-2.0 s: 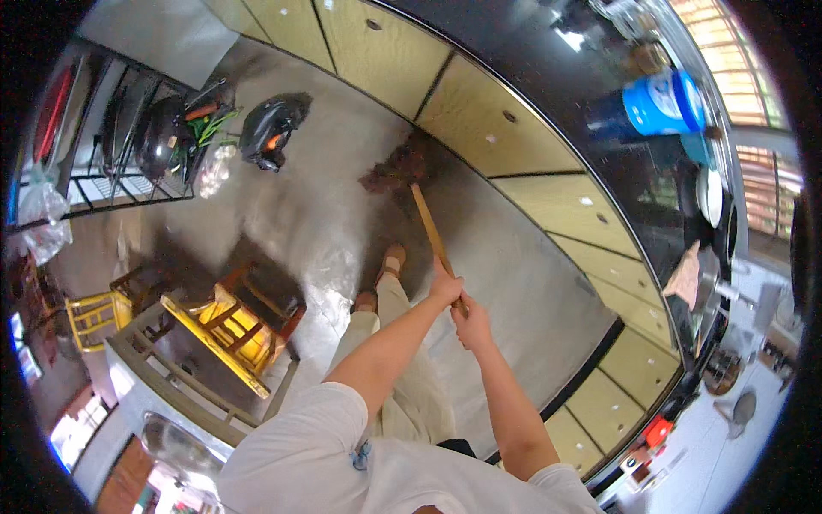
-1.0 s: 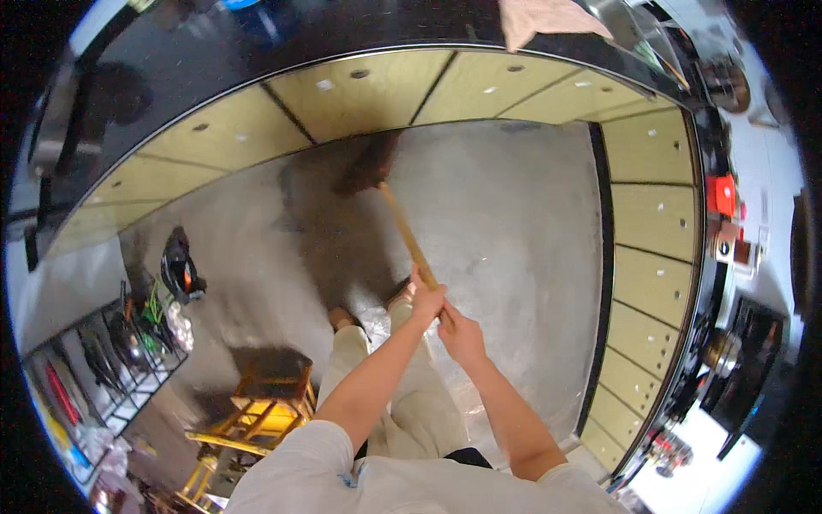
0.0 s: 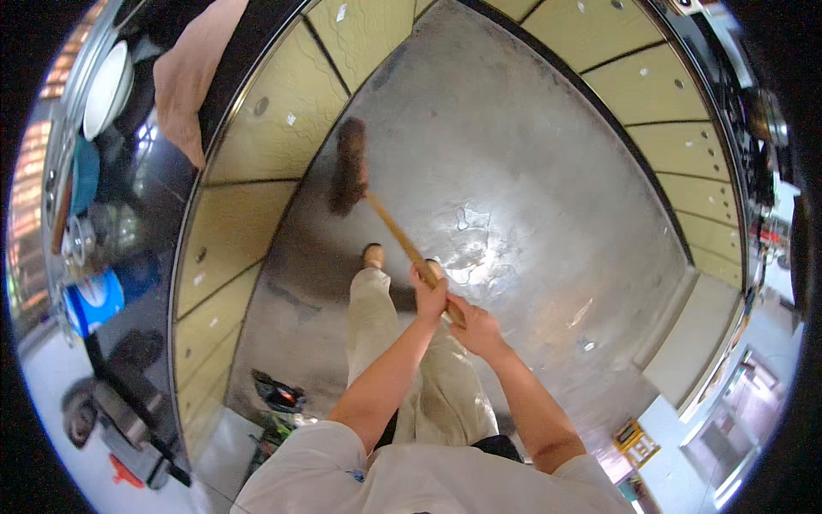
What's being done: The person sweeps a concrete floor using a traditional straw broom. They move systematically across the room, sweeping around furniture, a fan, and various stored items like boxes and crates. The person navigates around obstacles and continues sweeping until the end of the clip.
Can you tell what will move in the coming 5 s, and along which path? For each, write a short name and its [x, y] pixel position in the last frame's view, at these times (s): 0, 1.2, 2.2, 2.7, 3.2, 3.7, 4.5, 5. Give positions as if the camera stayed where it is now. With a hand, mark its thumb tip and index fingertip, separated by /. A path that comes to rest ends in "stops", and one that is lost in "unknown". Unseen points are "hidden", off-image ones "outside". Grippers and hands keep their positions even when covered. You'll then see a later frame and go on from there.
straw broom with wooden handle: [383, 216] [406, 192] [420, 123] [551, 112] [483, 40] [549, 46] [638, 170] [637, 185]
left hand: [442, 281]/[415, 266] [423, 261]/[400, 241] [425, 182]/[402, 171] [545, 180]/[526, 161] [491, 98]/[467, 85] [541, 101]/[525, 80] [616, 205]/[609, 184] [615, 223]/[606, 205]
right hand: [453, 327]/[451, 294] [429, 290]/[432, 272] [450, 197]/[444, 186] [549, 176]/[548, 179] [515, 88]/[506, 92] [557, 91]/[549, 100] [633, 207]/[625, 208] [638, 233]/[628, 230]

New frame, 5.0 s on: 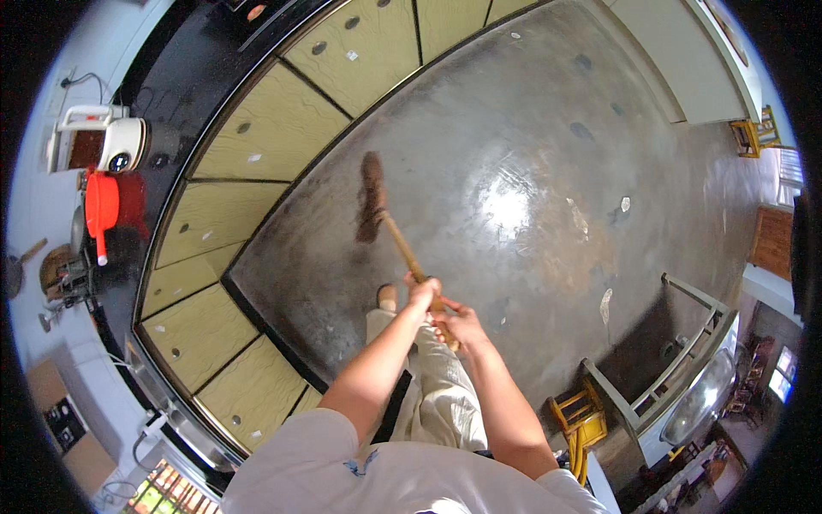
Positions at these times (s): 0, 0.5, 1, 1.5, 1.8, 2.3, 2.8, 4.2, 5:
straw broom with wooden handle: [394, 233] [403, 188] [446, 123] [518, 97] [483, 116] [552, 107] [607, 105] [635, 108] [666, 135]
left hand: [435, 283]/[417, 271] [439, 248]/[416, 237] [488, 173]/[485, 178] [537, 157]/[510, 146] [501, 165]/[490, 169] [566, 158]/[547, 147] [612, 169]/[597, 147] [615, 145]/[620, 139] [651, 174]/[656, 170]
right hand: [433, 315]/[437, 299] [441, 280]/[446, 261] [509, 177]/[503, 172] [562, 169]/[556, 166] [532, 174]/[530, 151] [598, 182]/[594, 164] [638, 191]/[635, 174] [636, 160]/[639, 148] [672, 191]/[670, 172]

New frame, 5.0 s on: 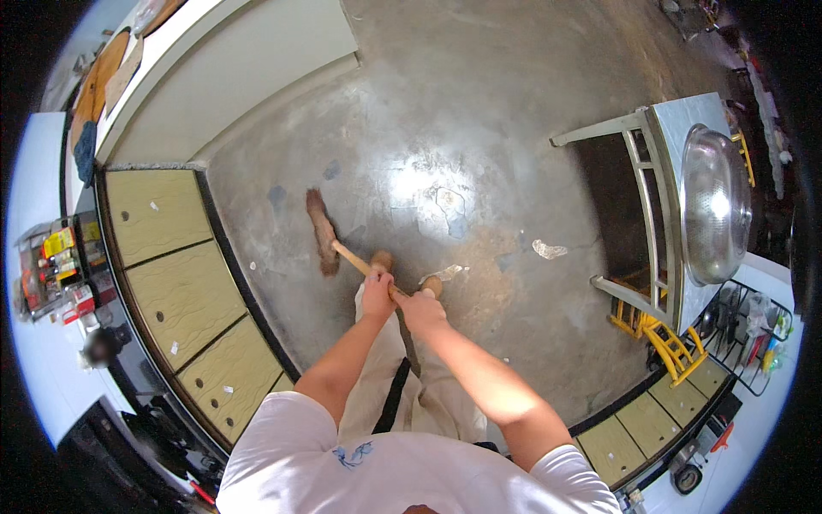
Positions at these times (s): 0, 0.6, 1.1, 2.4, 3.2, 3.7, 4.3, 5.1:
straw broom with wooden handle: [347, 254] [425, 168] [534, 305] [503, 253] [484, 238] [569, 225] [552, 147] [512, 45]
left hand: [395, 291]/[392, 283] [440, 228]/[445, 223] [494, 319]/[514, 311] [434, 197]/[456, 204] [433, 165]/[451, 180] [509, 186]/[528, 184] [472, 103]/[494, 103] outside
right hand: [414, 311]/[394, 290] [440, 264]/[454, 234] [479, 336]/[466, 331] [465, 209]/[470, 235] [447, 188]/[448, 206] [516, 194]/[520, 211] [493, 114]/[504, 134] [467, 10]/[472, 31]

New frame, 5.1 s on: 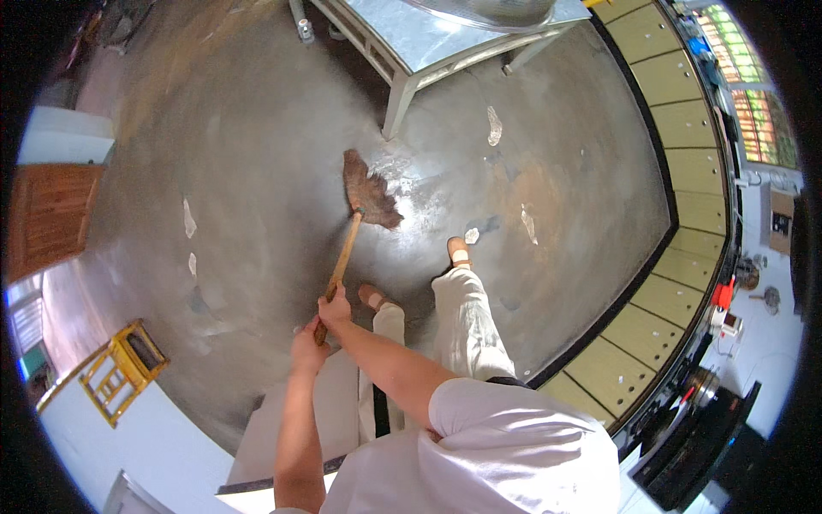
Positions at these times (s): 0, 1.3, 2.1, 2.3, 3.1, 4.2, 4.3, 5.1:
straw broom with wooden handle: [349, 240] [301, 150] [235, 165] [265, 129] [221, 192] [197, 167] [198, 169] [184, 218]
left hand: [324, 343]/[322, 315] [237, 249]/[240, 218] [189, 264]/[190, 240] [226, 221]/[228, 198] [166, 264]/[173, 240] [149, 202]/[156, 197] [151, 198]/[156, 203] [119, 231]/[131, 225]
right hand: [321, 298]/[341, 282] [258, 214]/[284, 204] [207, 227]/[222, 212] [245, 185]/[264, 170] [197, 232]/[217, 227] [183, 193]/[202, 194] [185, 195]/[203, 198] [154, 224]/[174, 235]

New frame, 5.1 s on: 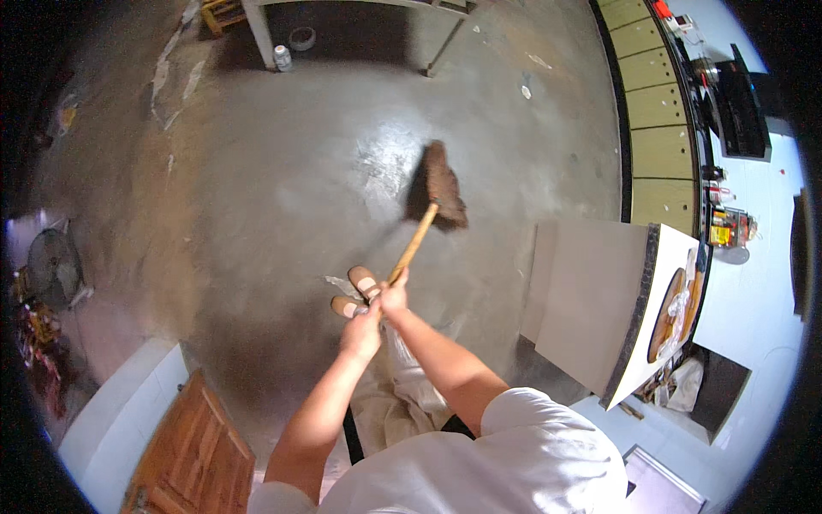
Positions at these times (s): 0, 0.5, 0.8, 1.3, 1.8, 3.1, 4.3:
straw broom with wooden handle: [424, 225] [408, 237] [368, 222] [335, 240] [253, 275] [229, 171] [152, 176]
left hand: [371, 322]/[374, 301] [354, 329]/[358, 305] [336, 344]/[333, 309] [340, 355]/[331, 329] [307, 369]/[285, 351] [233, 258]/[229, 241] [160, 259]/[151, 246]
right hand: [377, 284]/[403, 269] [361, 293]/[386, 277] [334, 293]/[361, 269] [333, 314]/[348, 284] [290, 326]/[290, 296] [243, 224]/[252, 199] [169, 236]/[177, 211]

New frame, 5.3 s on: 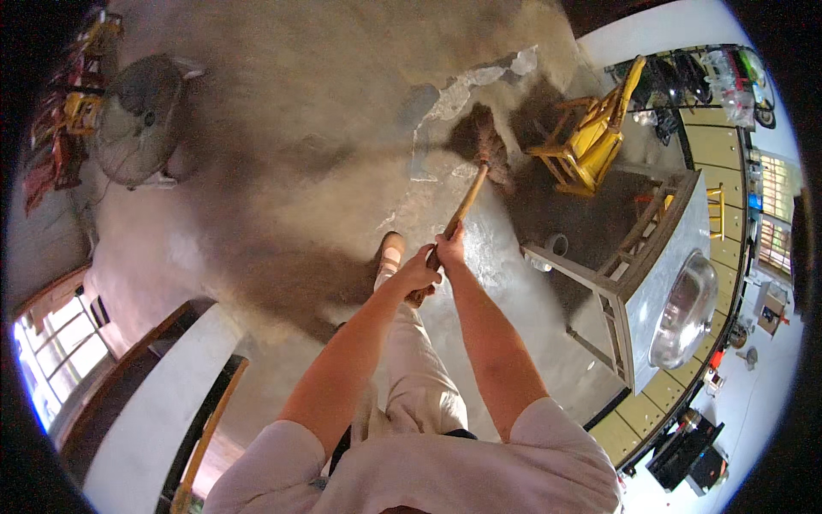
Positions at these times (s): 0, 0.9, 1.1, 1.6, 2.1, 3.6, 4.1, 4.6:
straw broom with wooden handle: [473, 190] [426, 91] [397, 93] [290, 93] [472, 55] outside [425, 21] [415, 19]
left hand: [437, 282]/[434, 249] [403, 177]/[397, 149] [359, 183]/[356, 154] [265, 208]/[261, 177] [414, 78]/[421, 70] outside [368, 39]/[389, 31] [355, 45]/[372, 33]
right hand: [437, 236]/[460, 221] [400, 141]/[423, 127] [363, 147]/[385, 131] [266, 166]/[291, 136] [427, 77]/[450, 80] outside outside/[367, 17] [318, 25]/[346, 27]

